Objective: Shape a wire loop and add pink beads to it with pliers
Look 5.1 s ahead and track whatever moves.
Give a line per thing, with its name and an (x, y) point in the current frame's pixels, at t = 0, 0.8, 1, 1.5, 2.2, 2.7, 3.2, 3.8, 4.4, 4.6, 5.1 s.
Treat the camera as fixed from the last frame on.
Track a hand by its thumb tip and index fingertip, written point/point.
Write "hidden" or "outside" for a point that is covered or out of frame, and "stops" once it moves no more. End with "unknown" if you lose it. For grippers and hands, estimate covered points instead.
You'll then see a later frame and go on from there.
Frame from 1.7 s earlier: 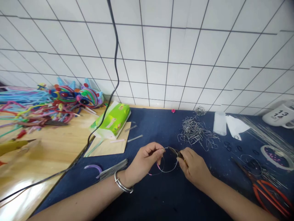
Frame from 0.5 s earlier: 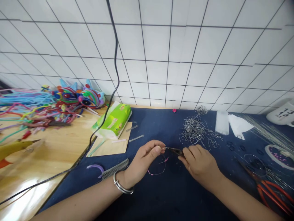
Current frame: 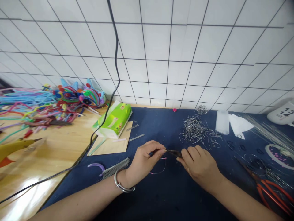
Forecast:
wire loop with pink beads: (163, 155) (165, 160) (170, 159) (170, 159) (169, 160) (169, 163) (168, 164) (165, 176) (161, 146) (164, 146) (165, 149)
yellow-handled pliers: (179, 154) (178, 156) (179, 156) (178, 157) (178, 158) (178, 157) (180, 157) (181, 161) (182, 153) (180, 154) (175, 154)
left hand: (165, 151)/(168, 152) (164, 149)/(166, 152) (165, 149)/(166, 152) (166, 151)/(166, 153) (166, 152)/(165, 155) (166, 153)/(165, 157) (166, 152)/(166, 156) (164, 161)/(166, 162) (159, 144)/(159, 147) (159, 146)/(160, 150) (161, 147)/(163, 152)
right hand: (181, 160)/(182, 152) (179, 162)/(180, 157) (180, 161)/(180, 157) (181, 162)/(179, 159) (181, 163)/(179, 161) (181, 162)/(180, 159) (182, 160)/(181, 157) (184, 162)/(182, 157) (182, 156)/(183, 158) (179, 159)/(179, 160) (176, 159)/(175, 155)

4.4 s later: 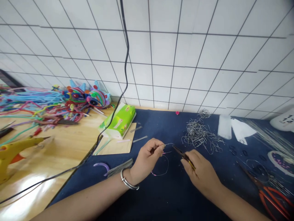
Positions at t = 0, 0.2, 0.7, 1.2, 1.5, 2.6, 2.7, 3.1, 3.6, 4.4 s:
wire loop with pink beads: (165, 149) (168, 149) (169, 152) (167, 148) (170, 152) (173, 152) (173, 152) (172, 151) stops
yellow-handled pliers: (185, 157) (183, 157) (178, 157) (177, 158) (177, 159) (179, 158) stops
left hand: (163, 147)/(164, 150) (164, 149)/(165, 153) (165, 150)/(167, 155) (163, 151)/(165, 154) (164, 151)/(165, 155) (167, 152)/(169, 153) stops
right hand: (185, 160)/(186, 161) (182, 162)/(182, 163) (179, 162)/(178, 158) (177, 163)/(176, 157) (177, 164)/(175, 160) (180, 164)/(179, 157) stops

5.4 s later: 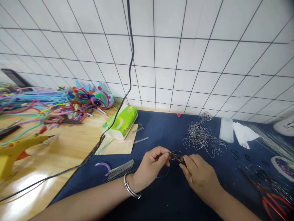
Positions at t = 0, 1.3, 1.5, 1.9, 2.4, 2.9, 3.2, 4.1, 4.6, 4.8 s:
left hand: (169, 154)/(171, 157) (169, 155)/(170, 159) (170, 154)/(171, 159) (169, 154)/(171, 157) (169, 155)/(171, 158) (169, 156)/(170, 162) (169, 156)/(170, 164) (169, 154)/(171, 159) stops
right hand: (184, 166)/(182, 159) (184, 167)/(183, 160) (185, 167)/(184, 164) (183, 166)/(183, 162) (183, 167)/(182, 164) (185, 168)/(185, 168) (185, 167)/(186, 170) (184, 166)/(185, 166) stops

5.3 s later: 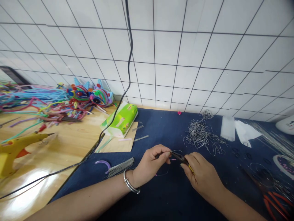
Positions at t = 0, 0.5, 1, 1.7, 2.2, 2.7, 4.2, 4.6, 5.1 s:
wire loop with pink beads: (175, 155) (175, 154) (175, 155) (177, 155) (178, 155) (176, 154) (175, 161) (175, 160) (174, 158)
left hand: (169, 153)/(172, 156) (169, 152)/(173, 155) (169, 153)/(174, 154) (169, 154)/(175, 151) (170, 154)/(175, 151) (169, 152)/(173, 151) (170, 153)/(172, 156) (171, 152)/(173, 153) (169, 150)/(172, 153)
right hand: (185, 165)/(184, 161) (185, 165)/(184, 161) (185, 167)/(182, 165) (183, 167)/(183, 172) (182, 167)/(181, 174) (185, 166)/(183, 164) (186, 165)/(185, 161) (187, 162)/(185, 159) (188, 161)/(186, 159)

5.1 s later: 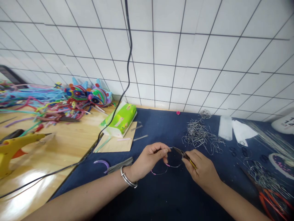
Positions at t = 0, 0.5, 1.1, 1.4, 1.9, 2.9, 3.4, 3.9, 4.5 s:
wire loop with pink beads: (173, 157) (168, 156) (167, 158) (166, 158) (167, 156) (165, 157) (167, 164) (169, 156) (172, 155)
left hand: (168, 149)/(171, 152) (165, 150)/(169, 151) (166, 154)/(172, 151) (165, 156)/(171, 152) (165, 156)/(171, 155) (166, 149)/(169, 149) (169, 152)/(170, 157) (165, 148)/(173, 146) (166, 147)/(174, 145)
right hand: (186, 160)/(184, 158) (188, 157)/(188, 153) (187, 163)/(187, 158) (186, 163)/(187, 159) (187, 163)/(186, 158) (188, 160)/(188, 158) (184, 162)/(185, 159) (187, 160)/(189, 158) (187, 160)/(189, 158)

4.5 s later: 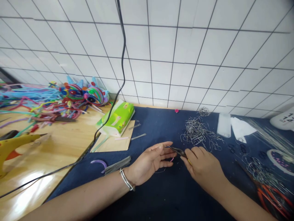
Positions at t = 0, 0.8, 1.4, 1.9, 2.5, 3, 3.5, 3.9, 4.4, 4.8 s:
wire loop with pink beads: (170, 153) (169, 152) (169, 154) (166, 157) (164, 158) (166, 157) stops
left hand: (163, 146)/(172, 143) (161, 143)/(171, 141) (162, 146)/(172, 143) (156, 146)/(171, 146) (157, 149)/(171, 146) (159, 147)/(172, 144) (161, 149)/(172, 143) (161, 149)/(174, 146) (162, 149)/(175, 146) (157, 146)/(175, 146)

